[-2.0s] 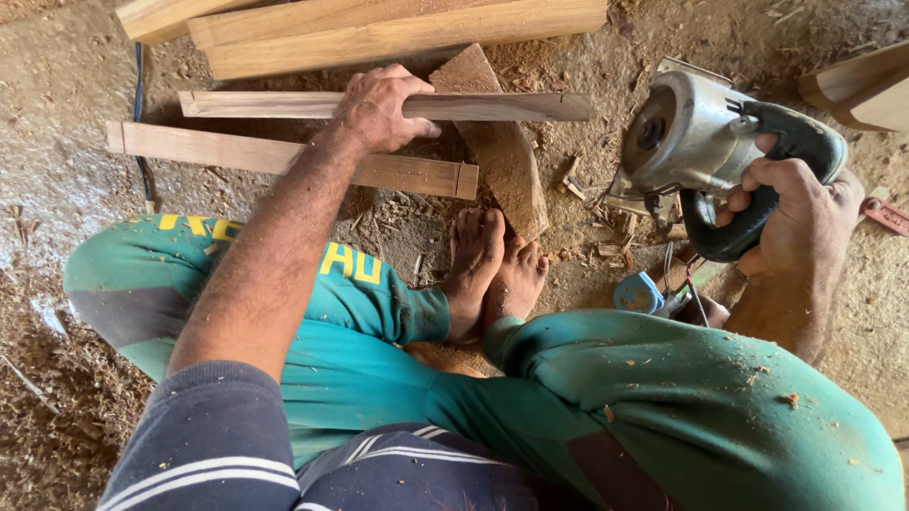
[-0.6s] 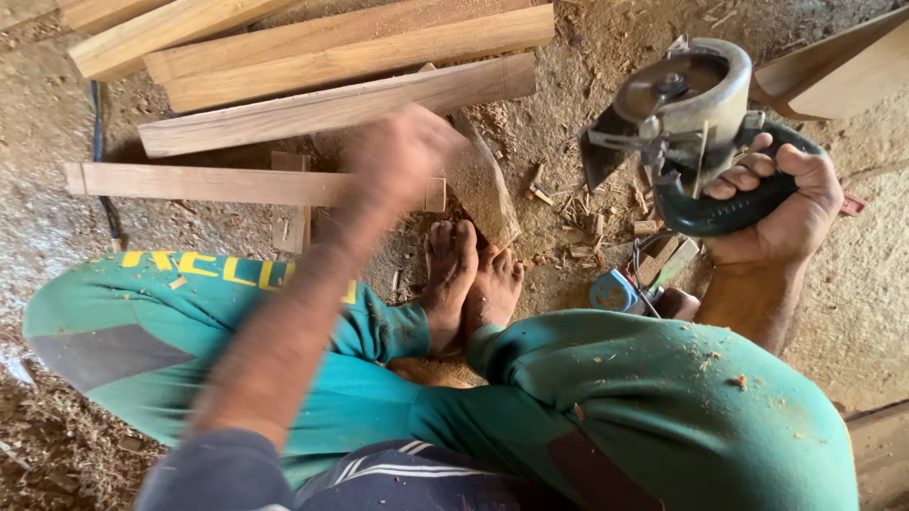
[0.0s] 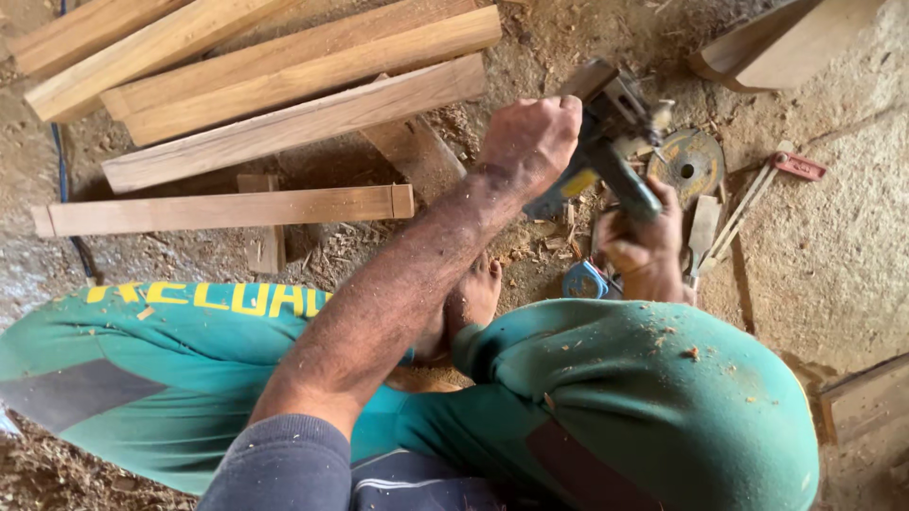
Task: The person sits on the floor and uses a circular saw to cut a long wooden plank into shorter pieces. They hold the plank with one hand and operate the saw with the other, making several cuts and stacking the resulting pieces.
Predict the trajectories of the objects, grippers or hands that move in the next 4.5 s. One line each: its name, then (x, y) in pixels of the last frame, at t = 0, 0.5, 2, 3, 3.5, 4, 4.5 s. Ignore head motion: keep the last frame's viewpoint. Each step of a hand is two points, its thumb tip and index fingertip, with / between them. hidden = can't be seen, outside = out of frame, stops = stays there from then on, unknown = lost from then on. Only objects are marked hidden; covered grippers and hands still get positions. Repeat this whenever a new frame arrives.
circular saw: (596, 142) (598, 162) stops
left hand: (568, 112)/(559, 111) (594, 146)/(588, 132) (595, 165)/(582, 122) (593, 164)/(577, 119) (597, 160)/(575, 115) (596, 157)/(574, 115) (590, 165)/(571, 123)
right hand: (652, 174)/(627, 174) (621, 211)/(598, 220) (656, 187)/(668, 206) (661, 179)/(660, 198) (642, 201)/(669, 187) (663, 176)/(684, 190) (678, 180)/(669, 199)

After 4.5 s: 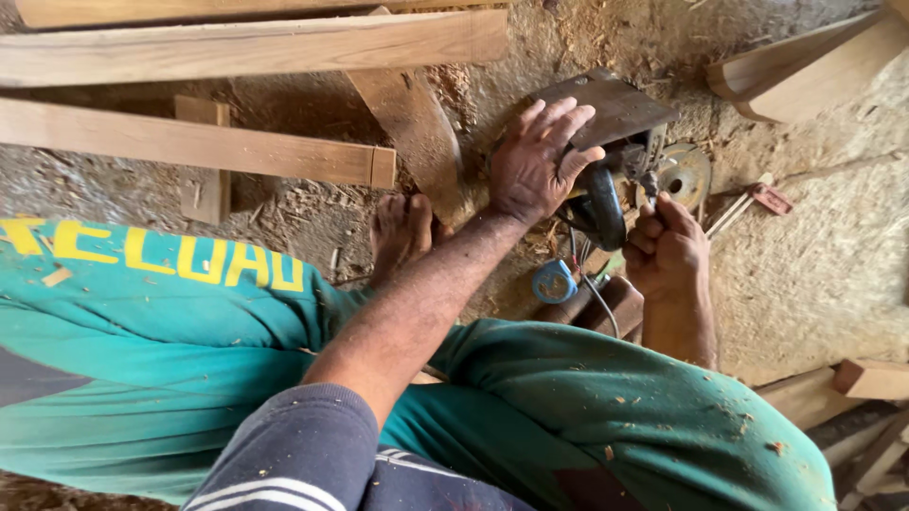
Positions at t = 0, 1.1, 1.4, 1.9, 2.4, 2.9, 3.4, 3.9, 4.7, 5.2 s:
circular saw: (596, 159) (577, 150) (585, 150) (703, 170) (633, 176) (636, 170) (636, 166) (639, 155) (751, 136) (715, 151)
pale wooden plank with dark grain: (249, 47) (278, 46) (285, 54) (308, 68) (339, 86) (342, 94) (342, 99) (345, 101) (335, 115) (326, 115)
left hand: (593, 162)/(580, 111) (327, 81)/(341, 17) (331, 72)/(348, 27) (405, 107)/(419, 43) (448, 132)/(449, 67) (453, 138)/(453, 77) (455, 141)/(457, 81) (458, 141)/(458, 83) (446, 120)/(442, 100) (428, 109)/(433, 83)
right hand: (669, 193)/(658, 210) (643, 217)/(615, 219) (622, 201)/(605, 194) (752, 174)/(742, 147) (669, 172)/(671, 162) (666, 172)/(668, 161) (671, 166)/(674, 149) (677, 150)/(680, 139) (820, 159)/(824, 138) (779, 182)/(781, 163)

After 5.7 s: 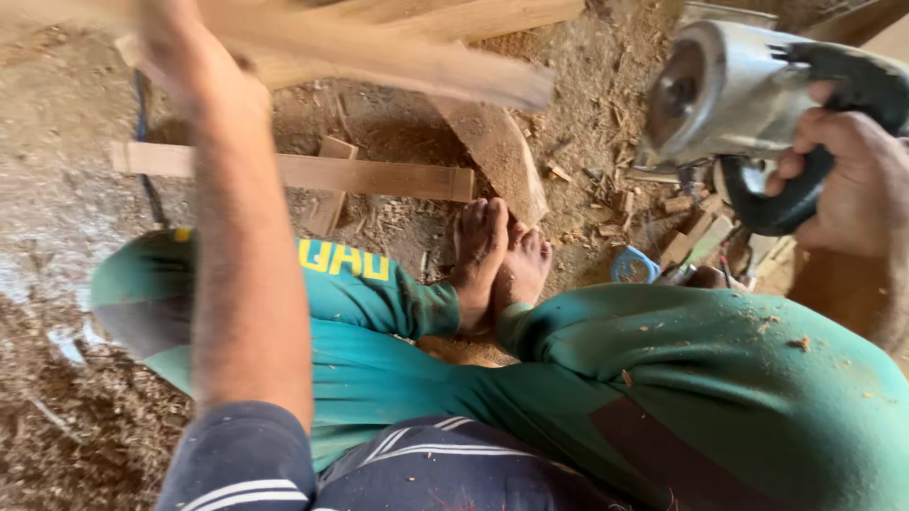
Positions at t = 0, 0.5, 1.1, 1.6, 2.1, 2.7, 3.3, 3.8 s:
circular saw: (760, 114) (714, 121) (679, 142) (663, 151) (667, 143) (668, 136) (664, 83) (715, 86)
pale wooden plank with dark grain: (313, 43) (363, 98) (380, 130) (389, 139) (392, 142) (393, 141) (391, 143) (352, 92)
left hand: outside (382, 89)/(322, 64) (459, 155)/(482, 89) (469, 158)/(487, 92) (470, 158)/(486, 99) (472, 157)/(489, 100) (486, 153)/(495, 82) (441, 140)/(400, 56)
right hand: (820, 125)/(815, 107) (766, 125)/(768, 95) (725, 146)/(721, 119) (690, 152)/(689, 131) (694, 142)/(693, 127) (694, 138)/(696, 119) (709, 65)/(726, 48) (765, 101)/(766, 79)

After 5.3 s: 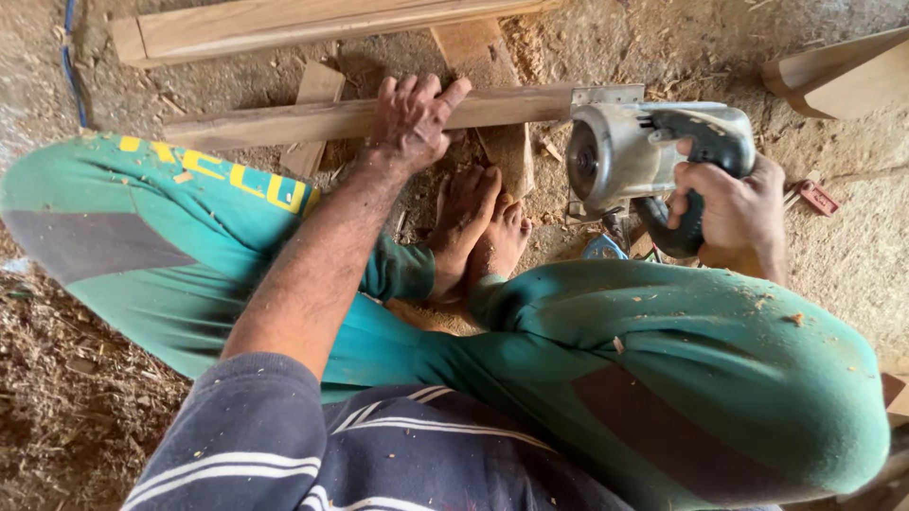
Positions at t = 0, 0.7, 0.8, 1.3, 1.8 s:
circular saw: (650, 159) (651, 145) (651, 146) (651, 140) (656, 119)
left hand: (449, 135)/(462, 82) (470, 140)/(474, 76) (469, 139)/(473, 78) (483, 130)/(481, 69) (475, 135)/(478, 74)
right hand: (687, 172)/(683, 150) (677, 153)/(674, 138) (676, 154)/(675, 139) (678, 148)/(676, 128) (689, 118)/(691, 97)

